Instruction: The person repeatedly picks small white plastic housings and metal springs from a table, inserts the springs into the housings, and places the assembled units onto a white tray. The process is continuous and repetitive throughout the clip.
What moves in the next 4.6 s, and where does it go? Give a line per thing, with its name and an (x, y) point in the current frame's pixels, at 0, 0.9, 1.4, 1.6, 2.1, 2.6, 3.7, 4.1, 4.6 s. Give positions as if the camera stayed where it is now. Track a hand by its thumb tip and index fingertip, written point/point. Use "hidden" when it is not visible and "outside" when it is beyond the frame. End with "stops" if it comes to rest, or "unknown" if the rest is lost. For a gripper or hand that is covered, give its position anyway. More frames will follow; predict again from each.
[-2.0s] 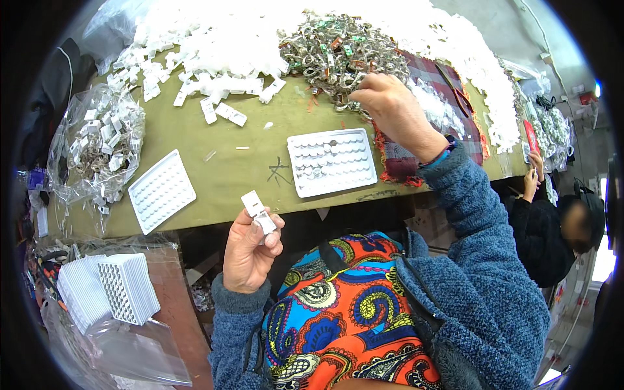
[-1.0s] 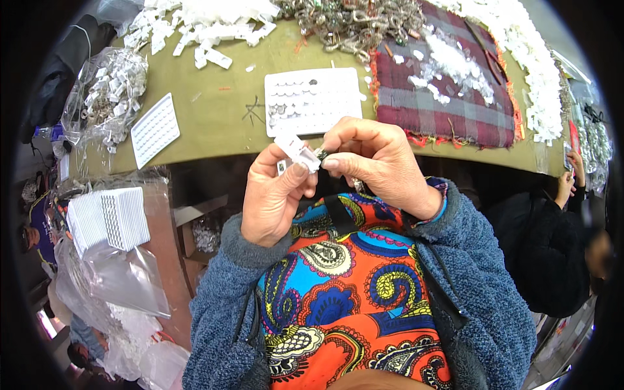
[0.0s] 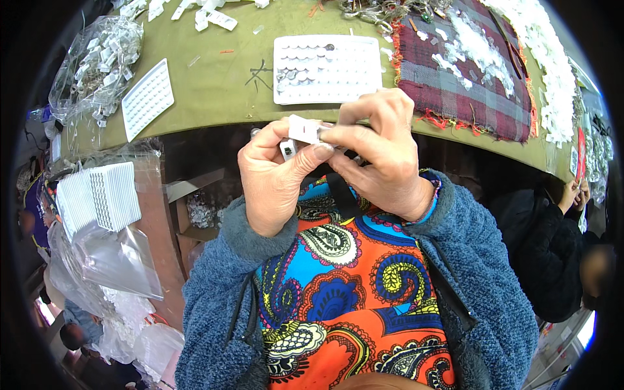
white plastic housing with hinged lid: (305, 131) (313, 154) (322, 129) (328, 121) (311, 132) (302, 128) (307, 115) (295, 129) (303, 130)
coiled wire with small circuit board: (333, 141) (337, 152) (331, 141) (326, 136) (324, 133) (317, 127) (320, 138) (321, 142) hidden
left hand: (323, 147)/(317, 126) (331, 160)/(316, 139) (310, 136)/(328, 124) (322, 140)/(332, 128) (303, 139)/(312, 124) (292, 133)/(303, 121) (304, 132)/(316, 119) (297, 140)/(305, 130) (293, 135)/(304, 123)
right hand: (335, 150)/(334, 123) (342, 152)/(345, 150) (350, 148)/(348, 138) (342, 145)/(336, 135) (346, 78)/(333, 64) (351, 69)/(337, 55) (326, 145)/(305, 121) (345, 61)/(340, 37) (322, 124)/(309, 104)

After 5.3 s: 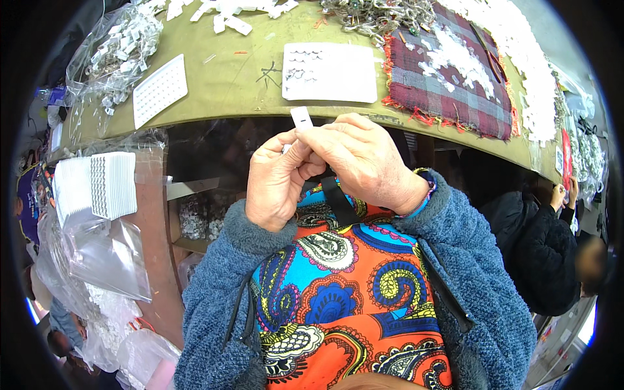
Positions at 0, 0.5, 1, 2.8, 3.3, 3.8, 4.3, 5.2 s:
white plastic housing with hinged lid: (303, 123) (333, 142) (378, 120) (436, 133) (433, 132) (427, 136) (420, 132) (413, 130)
left hand: (303, 135)/(313, 131) (328, 145)/(334, 151) (361, 103)/(378, 116) (437, 136)/(433, 135) (434, 135)/(430, 135) (430, 143)/(424, 137) (415, 128)/(421, 127) (410, 121)/(413, 120)
right hand: (326, 157)/(306, 133) (325, 136)/(328, 131) (382, 143)/(394, 124) (445, 142)/(446, 131) (439, 148)/(444, 130) (429, 151)/(441, 137) (425, 145)/(435, 138) (443, 80)/(443, 74)

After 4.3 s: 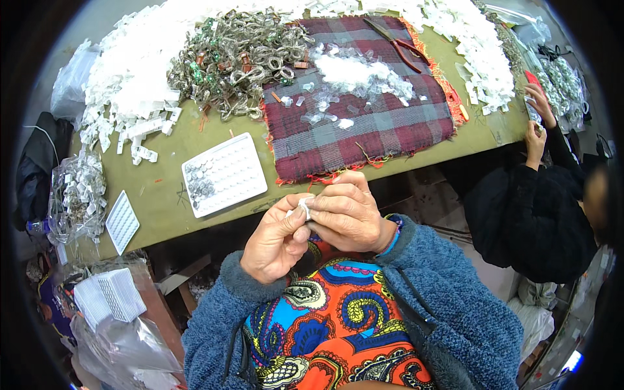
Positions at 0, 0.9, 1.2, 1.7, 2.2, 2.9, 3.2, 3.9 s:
white plastic housing with hinged lid: (305, 208) (305, 203) (300, 215) (259, 232) (255, 238) (194, 250) (192, 257) hidden
white plastic housing with hinged lid: (172, 120) (172, 120) (172, 120) (172, 120) (172, 120) (172, 120) (177, 133) (193, 237)
coiled wire with small circuit board: hidden (318, 204) (313, 216) hidden hidden (206, 250) (205, 257) (212, 230)
left hand: (299, 206)/(311, 197) (296, 199)/(306, 190) (289, 210)/(302, 201) (242, 232)/(258, 217) (239, 239)/(254, 227) (188, 250)/(195, 236) (183, 246)/(193, 242) (186, 241)/(199, 226)
right hand: (317, 215)/(316, 212) (323, 131)/(321, 125) (311, 131)/(309, 125) (267, 227)/(264, 223) (263, 235)/(260, 233) (190, 162)/(185, 159) (181, 134)/(174, 132) (225, 207)/(223, 199)

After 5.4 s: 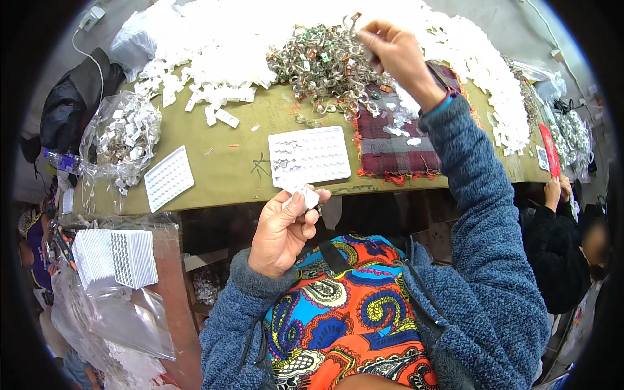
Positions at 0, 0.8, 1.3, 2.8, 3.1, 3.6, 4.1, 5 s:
white plastic housing with hinged lid: hidden (310, 226) (325, 230) (307, 221) (308, 215) (303, 224) (292, 227) (275, 232)
white plastic housing with hinged lid: (303, 194) (329, 214) (345, 220) (322, 216) (319, 207) (317, 214) (320, 220) (287, 222)
coiled wire with small circuit board: (318, 208) (288, 206) (305, 208) (296, 199) (294, 200) (291, 203) (287, 206) hidden
coiled wire with small circuit board: (352, 23) (333, 193) (358, 192) (338, 223) (329, 215) (338, 219) (346, 237) (309, 222)
left hand: (295, 193)/(311, 187) (338, 222)/(336, 208) (351, 229)/(352, 215) (338, 228)/(326, 211) (330, 218)/(323, 205) (328, 218)/(321, 208) (333, 220)/(326, 210) (285, 228)/(287, 213)
right hand: (360, 32)/(358, 39) (359, 196)/(359, 197) (360, 184)/(357, 180) (340, 223)/(337, 217) (335, 231)/(334, 213) (342, 223)/(342, 217) (340, 220)/(341, 216) (311, 178)/(301, 172)

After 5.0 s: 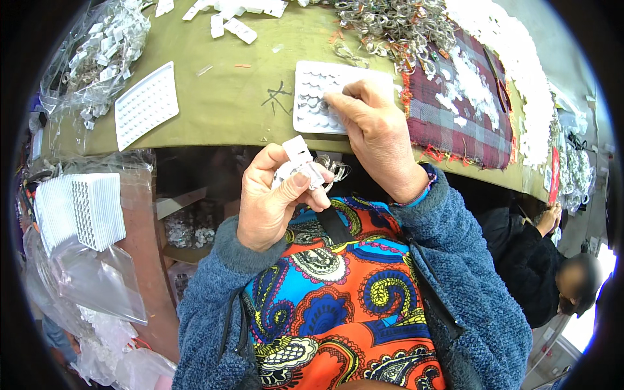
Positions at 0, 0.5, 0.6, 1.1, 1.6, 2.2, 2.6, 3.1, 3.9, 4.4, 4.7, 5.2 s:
white plastic housing with hinged lid: (284, 174) (282, 173) (282, 172) (286, 164) (282, 164) (274, 178) (279, 172) (291, 173) (313, 171) hidden hidden hidden
white plastic housing with hinged lid: (304, 162) (304, 156) (305, 154) (308, 149) (306, 149) (298, 164) (299, 156) (312, 156) (340, 171) (385, 154) (394, 159) (389, 160)
coiled wire with small circuit board: (334, 169) (333, 170) (334, 170) hidden hidden (324, 186) (331, 172) (330, 180) (340, 200) (386, 182) (409, 172) (405, 168)
left hand: (301, 170)/(304, 150) (298, 171)/(303, 152) (298, 169)/(303, 150) (297, 159)/(304, 145) (295, 157)/(302, 145) (293, 173)/(295, 171) (293, 169)/(301, 156) (308, 169)/(308, 160) (324, 166)/(333, 168) (374, 135)/(379, 150) (389, 138)/(388, 150) (383, 138)/(384, 150)
right hand: (344, 111)/(334, 99) (342, 113)/(336, 98) (339, 116)/(329, 101) (326, 158)/(321, 149) (324, 156)/(312, 133) (327, 122)/(320, 100) (332, 149)/(325, 137) (326, 170)/(326, 160) (337, 168)/(333, 152) (386, 169)/(398, 155) (439, 145)/(449, 133) (468, 103)/(464, 97)

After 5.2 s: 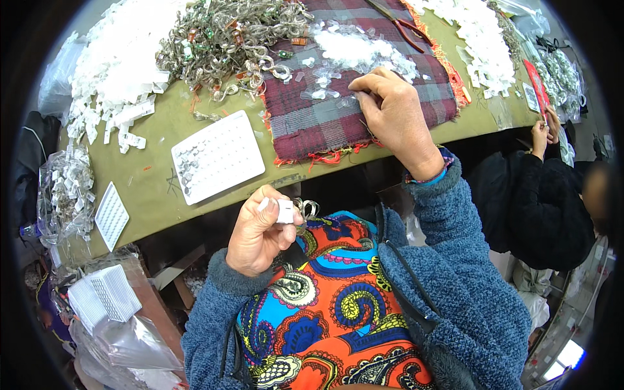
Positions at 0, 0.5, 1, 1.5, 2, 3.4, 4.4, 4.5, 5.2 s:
white plastic housing with hinged lid: hidden hidden (265, 212) (235, 234) (216, 240) hidden hidden hidden hidden
white plastic housing with hinged lid: (285, 212) (278, 216) (286, 213) (255, 235) (237, 236) hidden hidden hidden hidden
white plastic housing with hinged lid: (135, 141) (135, 141) (135, 141) (135, 141) (135, 141) (152, 138) (188, 217) (188, 217) (224, 212)
coiled wire with small circuit board: (205, 116) (205, 116) (205, 116) (205, 116) (205, 116) (205, 116) (205, 116) (205, 116) (231, 209)
left hand: (267, 196)/(279, 202) (260, 202)/(273, 205) (269, 210)/(280, 199) (238, 230)/(250, 219) (227, 239)/(235, 226) (145, 145)/(143, 141) (187, 229)/(188, 212) (184, 229)/(188, 212) (201, 228)/(224, 205)
right hand: (363, 91)/(356, 87) (357, 115)/(353, 107) (333, 121)/(331, 114) (267, 229)/(244, 224) (260, 226)/(255, 226) (281, 204)/(276, 198) (213, 126)/(224, 116) (215, 122)/(225, 111) (245, 215)/(239, 208)

